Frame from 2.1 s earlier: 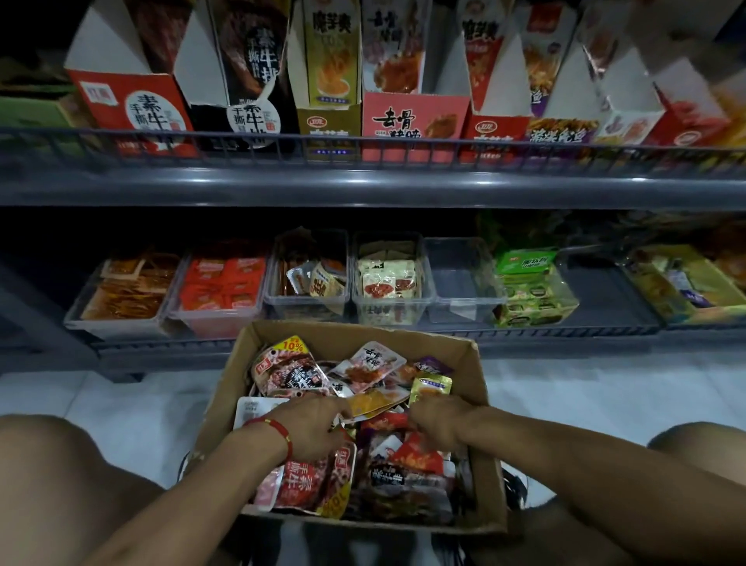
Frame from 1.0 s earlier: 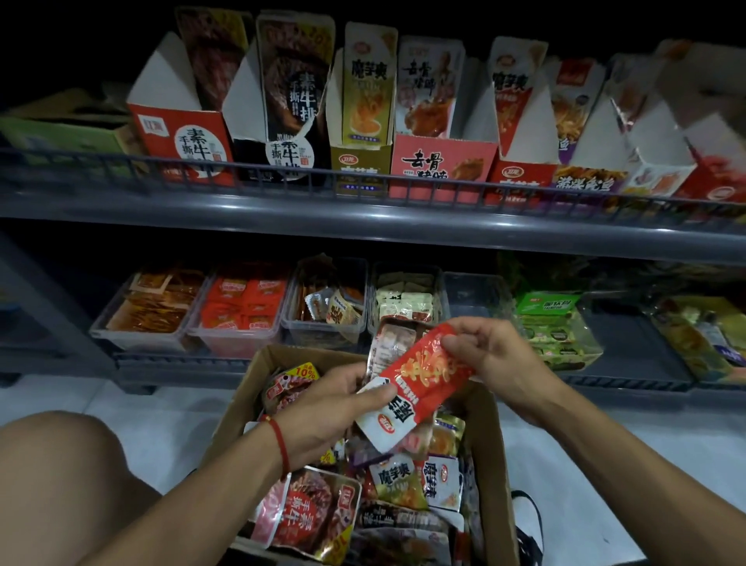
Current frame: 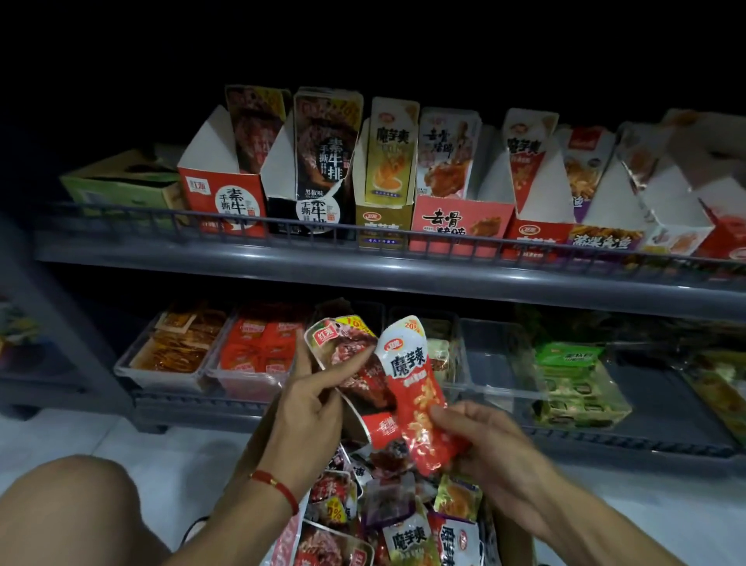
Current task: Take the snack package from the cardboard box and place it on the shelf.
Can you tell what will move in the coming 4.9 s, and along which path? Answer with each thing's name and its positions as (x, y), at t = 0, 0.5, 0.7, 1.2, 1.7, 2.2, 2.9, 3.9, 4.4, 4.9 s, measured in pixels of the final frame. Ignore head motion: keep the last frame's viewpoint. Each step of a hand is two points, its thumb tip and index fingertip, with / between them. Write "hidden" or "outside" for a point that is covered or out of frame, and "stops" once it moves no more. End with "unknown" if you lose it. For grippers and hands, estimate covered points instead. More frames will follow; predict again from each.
red and white konjac snack packet: (415, 393) (388, 396) (390, 397) (473, 370) (598, 108) (529, 171) (525, 159) stops
red vegetarian steak packet: (356, 376) (348, 365) (352, 377) (403, 359) (458, 229) (429, 238) (399, 246) (241, 107) (245, 135) (245, 134)
left hand: (340, 388)/(374, 349) (404, 423)/(333, 324) (393, 426)/(370, 337) (419, 400)/(406, 334) (477, 267)/(459, 199) (443, 269)/(423, 199) (408, 275)/(388, 223) (188, 221)/(166, 197) (195, 225)/(175, 197) (227, 243)/(212, 217)
right hand: (432, 419)/(438, 431) (398, 416)/(421, 443) (420, 375)/(443, 338) (498, 335)/(503, 327) (653, 45)/(645, 36) (540, 127)/(542, 109) (482, 102)/(479, 102) (250, 59)/(265, 61) (248, 109)/(260, 90) (273, 108)/(265, 97)

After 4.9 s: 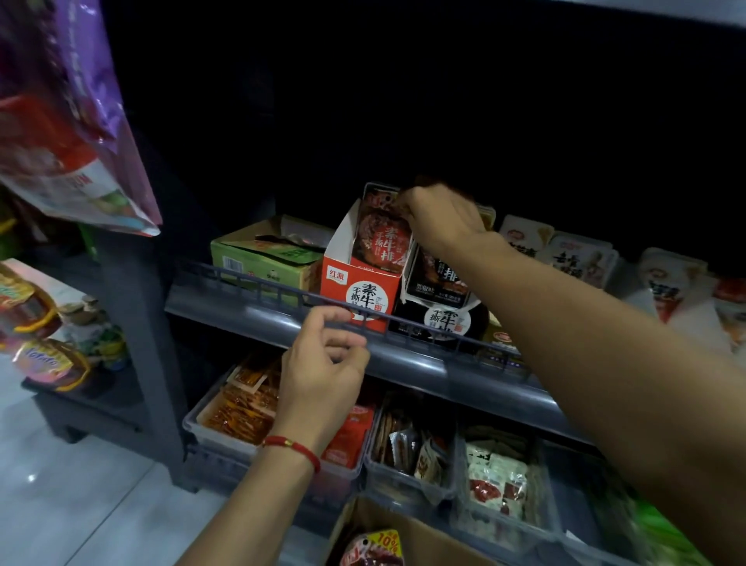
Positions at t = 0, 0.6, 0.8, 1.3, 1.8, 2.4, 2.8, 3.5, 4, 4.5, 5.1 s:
pink and white pork trotter packet: outside outside outside hidden hidden (435, 552) (440, 522) (503, 531) (515, 537) (500, 523) (513, 514)
left hand: (360, 345)/(353, 318) outside outside outside outside outside/(483, 545) (489, 537)/(481, 513) (508, 519)/(499, 499) (520, 524)/(518, 500) (509, 507)/(507, 487) (508, 490)/(518, 481)
right hand: (414, 214)/(406, 202) outside outside outside outside outside outside (695, 563)/(693, 514) outside outside outside

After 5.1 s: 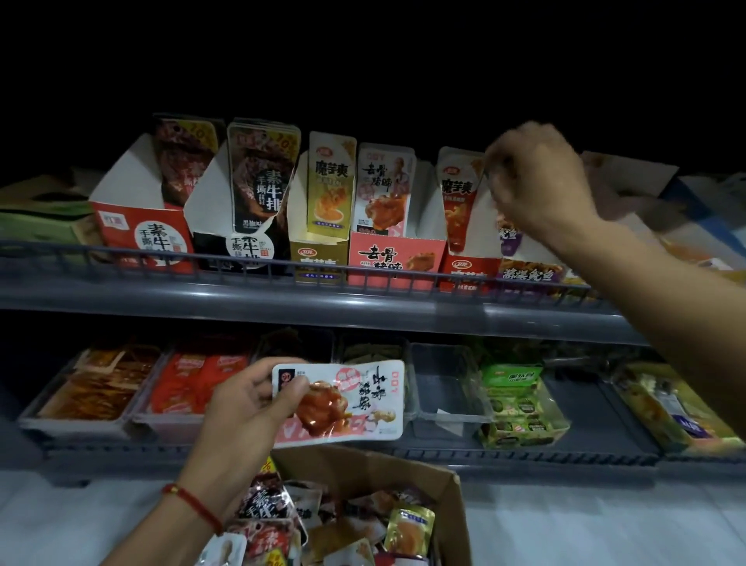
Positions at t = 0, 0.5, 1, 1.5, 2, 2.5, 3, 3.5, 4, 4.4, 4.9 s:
pink and white pork trotter packet: (338, 403) (351, 422) (401, 189) (383, 196) (377, 190) (379, 196) stops
yellow konjac snack packet: outside outside outside outside outside outside outside outside outside outside (378, 457)
white and orange vegetable snack packet: hidden hidden hidden hidden hidden hidden hidden hidden hidden (325, 493) (315, 423)
left hand: (306, 382)/(314, 373) (292, 382)/(299, 378) (245, 357)/(244, 333) (243, 374)/(236, 345) (250, 385)/(251, 354) (279, 506)/(284, 503) outside/(293, 559) (291, 544)/(297, 539) (285, 551)/(292, 542) (325, 520)/(315, 489) (299, 459)/(302, 444)
right hand: (498, 169)/(492, 159) (344, 388)/(320, 408) (445, 172)/(439, 173) (398, 173)/(407, 166) (395, 165)/(409, 150) (335, 522)/(318, 486) outside/(336, 522) outside/(348, 525) outside/(338, 527) (338, 562)/(334, 532) (392, 427)/(390, 440)

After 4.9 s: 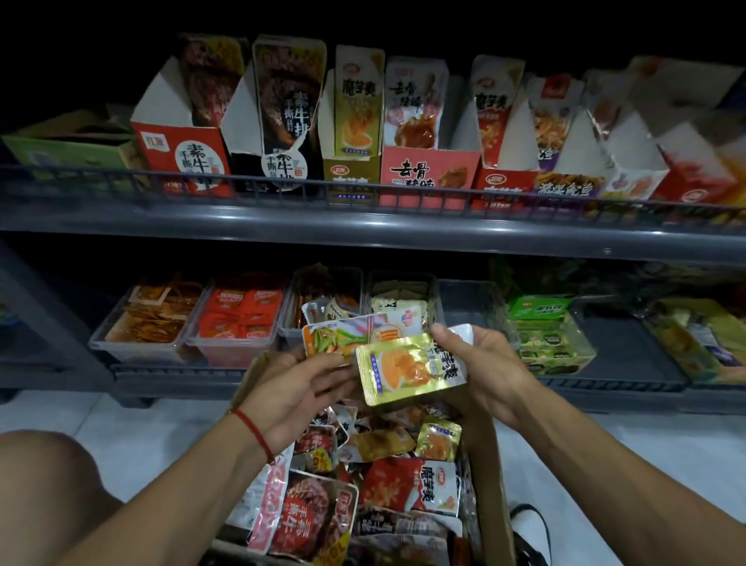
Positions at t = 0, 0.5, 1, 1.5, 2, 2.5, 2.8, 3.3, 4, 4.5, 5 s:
yellow konjac snack packet: (414, 364) (392, 306) (396, 42) (366, 107) (354, 105) stops
white and orange vegetable snack packet: (356, 333) (339, 277) (247, 210) (224, 207) (244, 204) (367, 221) (620, 79) (656, 76) (615, 114) (609, 111) (609, 111)
left hand: (343, 360)/(344, 352) (339, 317)/(331, 296) (232, 241)/(232, 225) (209, 234)/(213, 217) (234, 243)/(222, 215) (331, 250)/(358, 246) (503, 224)/(502, 169) (480, 190)/(461, 114) (462, 225)/(464, 174) (404, 290)/(423, 245) (326, 428)/(346, 418)
right hand: (429, 333)/(426, 346) (429, 293)/(420, 290) (415, 8)/outside (359, 68)/(366, 51) (336, 38)/(339, 32) (418, 200)/(414, 193) (669, 53)/(671, 40) (706, 49)/(723, 23) (633, 96)/(632, 95) (630, 97)/(634, 63) (413, 418)/(414, 407)

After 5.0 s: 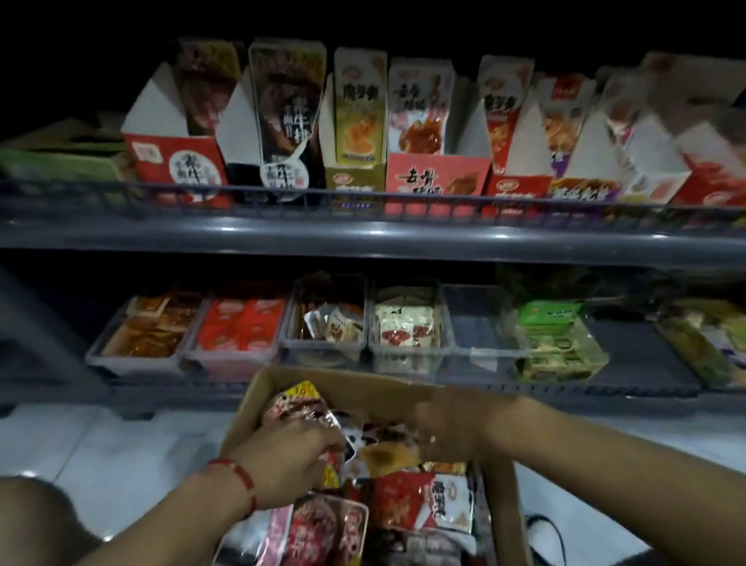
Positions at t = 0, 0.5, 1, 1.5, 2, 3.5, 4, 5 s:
white and orange vegetable snack packet: hidden hidden hidden (415, 367) (401, 360) (620, 127) stops
red and white konjac snack packet: (422, 502) (389, 509) (384, 485) (339, 396) (358, 343) (521, 165) (521, 187) (500, 126)
left hand: (328, 459)/(348, 446) (320, 484)/(342, 462) (325, 474)/(344, 452) (343, 408)/(346, 397) (385, 404)/(377, 351) (486, 160)/(480, 106) (508, 138)/(518, 110) (392, 163)/(397, 98)
right hand: (420, 446)/(421, 432) (395, 526)/(377, 459) (392, 459)/(386, 447) (410, 379)/(400, 370) (405, 352)/(410, 336) (640, 100)/(644, 96) (575, 92)/(562, 75) (524, 90)/(531, 88)

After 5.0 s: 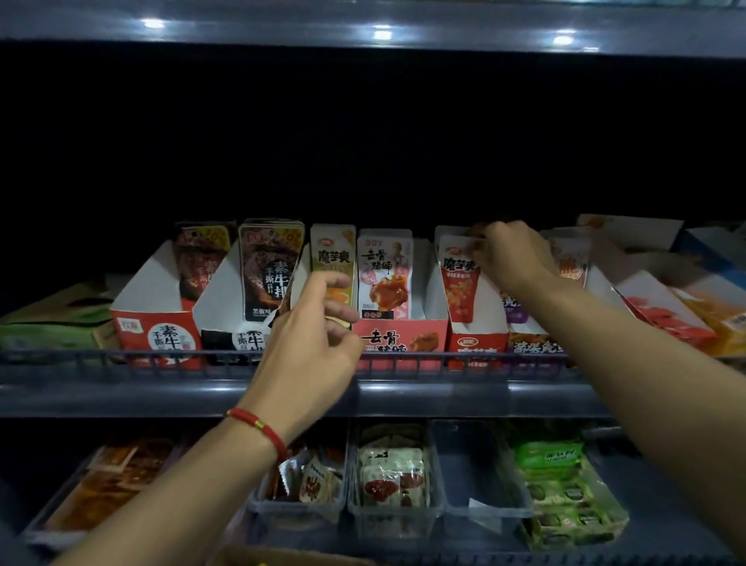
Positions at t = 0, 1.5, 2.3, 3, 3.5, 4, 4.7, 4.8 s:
purple and white squid snack packet: outside outside outside outside (235, 562) (234, 481) (245, 450) (248, 447)
red and white konjac snack packet: outside outside outside outside (379, 521) (499, 242) (457, 277) (456, 274)
black vegetarian steak packet: hidden hidden hidden outside outside (340, 478) (344, 458) (350, 449)
left hand: (350, 332)/(352, 278) outside outside outside/(316, 562) (279, 552)/(257, 506) (279, 478)/(276, 434) (276, 463)/(281, 421) (279, 464)/(284, 419)
right hand: (476, 248)/(483, 244) outside outside outside (417, 516)/(423, 488) (523, 210)/(531, 191) (462, 252)/(466, 235) (466, 248)/(465, 229)

